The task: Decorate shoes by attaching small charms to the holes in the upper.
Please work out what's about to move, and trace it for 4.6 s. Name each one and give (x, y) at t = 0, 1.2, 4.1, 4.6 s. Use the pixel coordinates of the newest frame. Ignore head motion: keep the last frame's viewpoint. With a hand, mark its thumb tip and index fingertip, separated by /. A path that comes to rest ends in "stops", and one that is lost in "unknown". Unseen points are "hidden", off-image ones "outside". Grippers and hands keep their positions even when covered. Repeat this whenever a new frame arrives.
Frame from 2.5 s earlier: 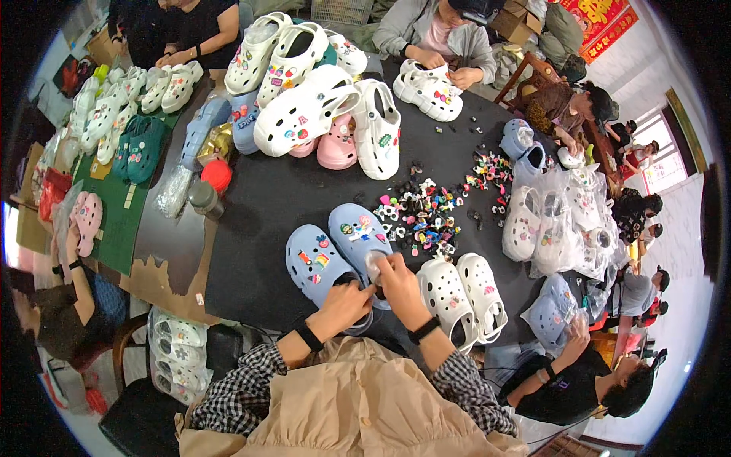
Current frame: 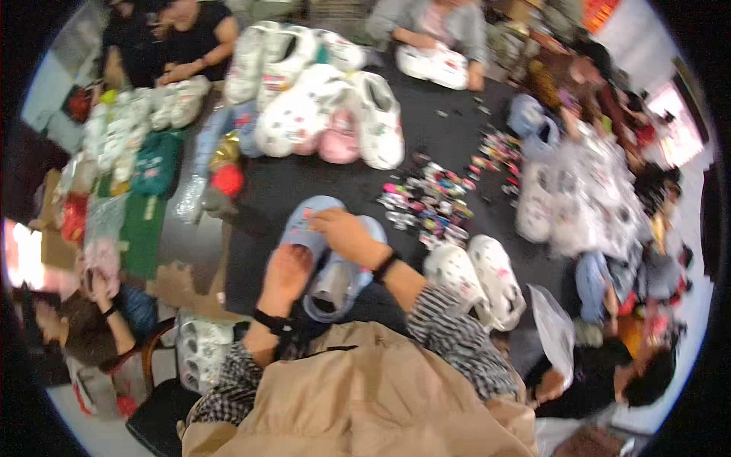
light blue clog (left shoe): (306, 236) (313, 245) stops
left hand: (287, 246)/(293, 244) (321, 246)/(321, 245) (315, 253)/(324, 250) (356, 276)/(338, 253)
right hand: (327, 235)/(314, 222) (349, 230)/(343, 213) (370, 235)/(370, 229) (383, 263)/(380, 245)

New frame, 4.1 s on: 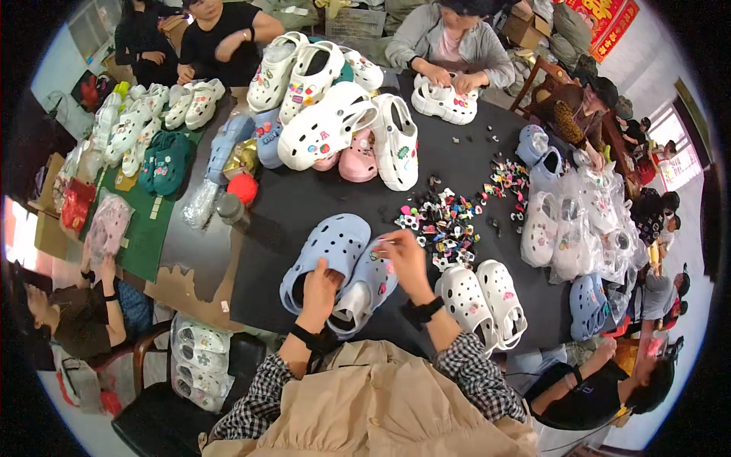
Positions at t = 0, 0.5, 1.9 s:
left hand: (325, 264)/(333, 262) (365, 289)/(347, 266) (363, 286)/(349, 263)
right hand: (383, 249)/(383, 243) (393, 277)/(391, 259) (397, 279)/(394, 268)

